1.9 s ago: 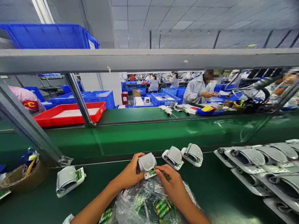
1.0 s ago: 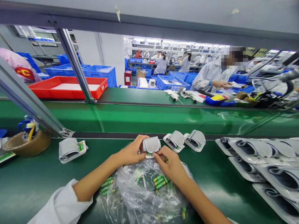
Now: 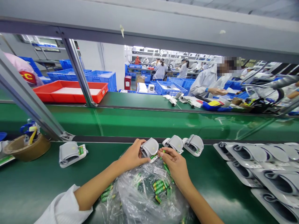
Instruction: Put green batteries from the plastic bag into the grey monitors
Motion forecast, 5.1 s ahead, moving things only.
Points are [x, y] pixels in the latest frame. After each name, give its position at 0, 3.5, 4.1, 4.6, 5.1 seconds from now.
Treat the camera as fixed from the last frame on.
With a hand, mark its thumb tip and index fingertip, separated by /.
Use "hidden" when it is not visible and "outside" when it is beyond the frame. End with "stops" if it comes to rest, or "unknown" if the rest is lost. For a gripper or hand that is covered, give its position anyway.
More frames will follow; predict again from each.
grey wrist monitor: [150, 149] hidden hidden [92, 155] [92, 155]
green batteries: [162, 152] hidden hidden [98, 160] [98, 160]

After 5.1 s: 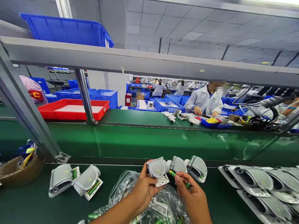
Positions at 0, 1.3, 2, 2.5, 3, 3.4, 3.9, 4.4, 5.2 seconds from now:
grey wrist monitor: [158, 170] [159, 171] [161, 172] [159, 171] [159, 171] [160, 172] [168, 180] [172, 185] [162, 173]
green batteries: [179, 179] [178, 183] [175, 185] [168, 187] [162, 182] [168, 186] hidden hidden [174, 188]
left hand: [159, 182]/[153, 161] [159, 185]/[155, 164] [158, 187]/[154, 163] [161, 183]/[152, 161] [161, 182]/[153, 161] [164, 181]/[154, 161] [157, 186]/[166, 175] [161, 193]/[173, 181] [161, 187]/[159, 166]
right hand: [176, 174]/[175, 175] [173, 177]/[172, 173] [169, 180]/[171, 182] [166, 182]/[166, 190] [165, 185]/[162, 179] [166, 185]/[163, 187] [167, 180]/[167, 189] [169, 182]/[165, 181] [172, 183]/[168, 183]

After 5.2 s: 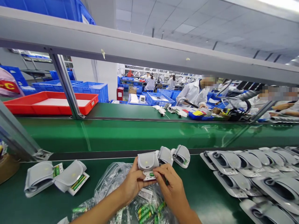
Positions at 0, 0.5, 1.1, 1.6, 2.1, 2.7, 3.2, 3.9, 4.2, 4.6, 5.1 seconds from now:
grey wrist monitor: [148, 164] [147, 164] [142, 164] [148, 160] [152, 166] [141, 159] [144, 161] [144, 163] [142, 163] [139, 161] [145, 162]
green batteries: [158, 176] [156, 177] [163, 176] [160, 180] [160, 178] [159, 177] [152, 171] [147, 176] [149, 180] [149, 181] [147, 173]
left hand: [146, 177]/[146, 157] [147, 175]/[144, 159] [152, 172]/[143, 159] [145, 165]/[146, 153] [145, 169]/[150, 161] [143, 168]/[134, 153] [145, 170]/[138, 154] [149, 170]/[141, 155] [152, 174]/[141, 157] [147, 170]/[138, 156] [145, 172]/[141, 154]
right hand: [156, 172]/[153, 172] [154, 173]/[153, 175] [168, 171]/[157, 171] [155, 167]/[153, 173] [147, 176]/[150, 176] [151, 172]/[150, 174] [155, 168]/[156, 167] [150, 174]/[147, 173] [157, 174]/[148, 173] [150, 183]/[148, 179] [156, 173]/[153, 170]

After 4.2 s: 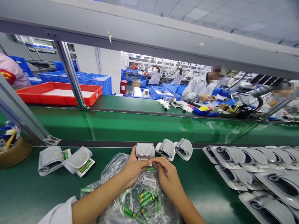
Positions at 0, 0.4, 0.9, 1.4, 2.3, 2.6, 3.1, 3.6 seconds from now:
grey wrist monitor: [145, 152] [141, 150] [148, 151] [152, 153] [152, 154] [159, 160] [187, 166] [186, 167]
clear plastic bag of batteries: [135, 192] [135, 192] [135, 192] [135, 192] [135, 192] [135, 192] [141, 191] [142, 194]
green batteries: [150, 168] [150, 169] [149, 161] [149, 165] [149, 164] hidden hidden hidden
left hand: [154, 162]/[143, 147] [150, 159]/[141, 145] [147, 160]/[143, 144] [154, 157]/[149, 145] [153, 161]/[148, 145] [159, 168]/[149, 145] [143, 186]/[154, 166] [142, 158]/[147, 159]
right hand: [159, 163]/[150, 161] [151, 171]/[149, 167] [158, 162]/[155, 158] [154, 164]/[153, 163] [154, 162]/[152, 165] [154, 162]/[166, 150] [180, 163]/[183, 154] [151, 186]/[149, 191]

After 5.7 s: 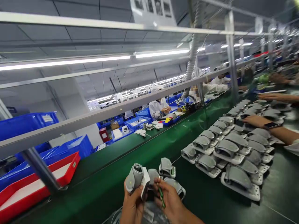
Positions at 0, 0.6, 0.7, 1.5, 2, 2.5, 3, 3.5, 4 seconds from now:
grey wrist monitor: [137, 180] [134, 210] [133, 208] [133, 213] [132, 216] [130, 212] [133, 210] [137, 209] [135, 207]
green batteries: hidden [153, 208] [152, 211] outside outside [156, 211] [139, 220] outside [139, 220]
left hand: [143, 186]/[132, 176] [140, 220]/[133, 200] [140, 218]/[134, 200] outside/[133, 200] outside/[133, 202] [140, 216]/[130, 200] [137, 219]/[131, 201] [141, 218]/[137, 200] [137, 214]/[134, 198]

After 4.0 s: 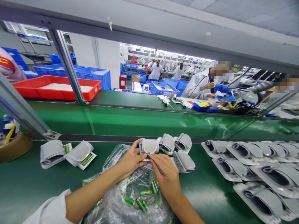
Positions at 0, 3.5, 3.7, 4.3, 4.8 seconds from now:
grey wrist monitor: [149, 147] [137, 148] stops
grey wrist monitor: hidden [122, 163] [125, 161] stops
green batteries: [148, 157] hidden hidden [139, 157] [139, 157]
green batteries: hidden hidden [135, 166] [128, 173] [130, 171]
left hand: [149, 153]/[144, 140] [125, 171]/[119, 153] [127, 174]/[120, 153] stops

